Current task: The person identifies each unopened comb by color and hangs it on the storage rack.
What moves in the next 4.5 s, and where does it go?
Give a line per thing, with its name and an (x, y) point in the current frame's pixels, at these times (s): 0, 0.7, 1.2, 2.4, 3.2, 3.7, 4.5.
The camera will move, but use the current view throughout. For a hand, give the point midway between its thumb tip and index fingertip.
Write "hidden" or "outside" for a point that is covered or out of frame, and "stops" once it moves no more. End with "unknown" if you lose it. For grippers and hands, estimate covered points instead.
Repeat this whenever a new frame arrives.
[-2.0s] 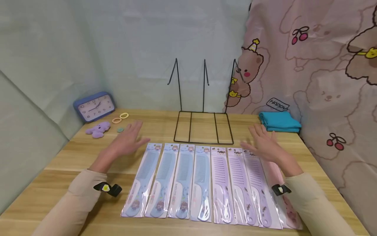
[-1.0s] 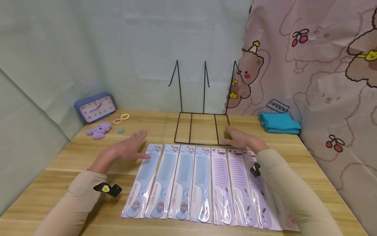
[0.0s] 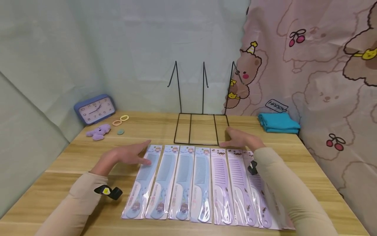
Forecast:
packaged blue comb: (144, 180) (144, 180) (142, 180) (156, 134) (170, 122) (175, 105) (178, 97)
left hand: (144, 151) (146, 152) (147, 154) (143, 108) (160, 97) (164, 86) (157, 95)

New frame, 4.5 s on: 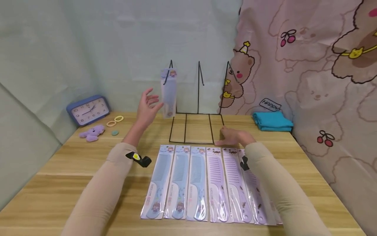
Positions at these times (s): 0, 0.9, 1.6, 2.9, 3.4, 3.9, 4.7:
packaged blue comb: (159, 180) (159, 180) (159, 180) (153, 139) (160, 126) (164, 123) (171, 107)
left hand: (151, 95) (155, 144) (160, 151) (145, 123) (148, 111) (152, 108) (158, 93)

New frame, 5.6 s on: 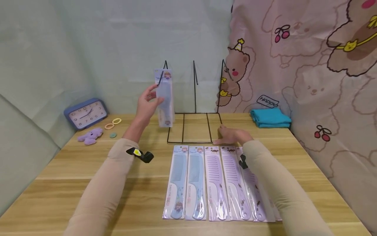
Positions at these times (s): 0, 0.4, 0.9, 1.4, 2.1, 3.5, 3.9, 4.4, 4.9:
packaged blue comb: (176, 181) (176, 181) (176, 181) (176, 181) (176, 181) (167, 176) (160, 163) (158, 132) (161, 125)
left hand: (153, 91) (151, 101) (159, 121) (168, 140) (173, 152) (167, 154) (160, 140) (146, 111) (147, 105)

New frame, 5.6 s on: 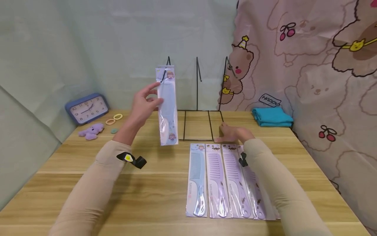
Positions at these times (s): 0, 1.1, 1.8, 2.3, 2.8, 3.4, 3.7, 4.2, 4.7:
packaged blue comb: (168, 108) (169, 97) (168, 95) stops
packaged blue comb: (197, 179) (197, 179) (197, 179) (197, 179) (197, 179) (197, 179) (197, 179) (184, 184) (179, 182)
left hand: (155, 91) (155, 89) (156, 92) (164, 110) (184, 140) (190, 149) (192, 151) (187, 154) (183, 159)

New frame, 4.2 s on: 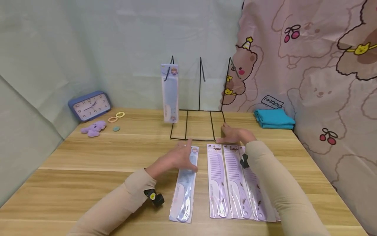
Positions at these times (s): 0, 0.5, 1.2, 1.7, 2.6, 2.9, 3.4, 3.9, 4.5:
packaged blue comb: (185, 183) (180, 182) (173, 140) (166, 124) (169, 113) (171, 106) (171, 99) (170, 96) (170, 96)
left hand: (189, 154) (184, 159) (166, 117) (152, 101) (155, 98) (158, 91) (158, 87) (158, 87) (153, 94)

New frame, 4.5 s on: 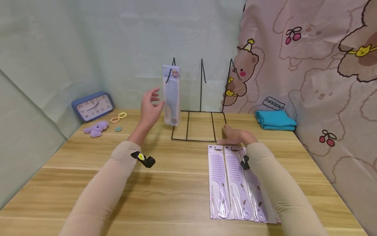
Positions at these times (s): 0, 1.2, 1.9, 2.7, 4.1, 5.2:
packaged purple comb: (218, 181) (218, 181) (218, 181) (218, 181) (215, 179) (208, 127)
left hand: (155, 95) (177, 133) (182, 137) stops
right hand: (214, 134) (214, 134) (213, 134) (212, 151) (210, 169) (208, 138)

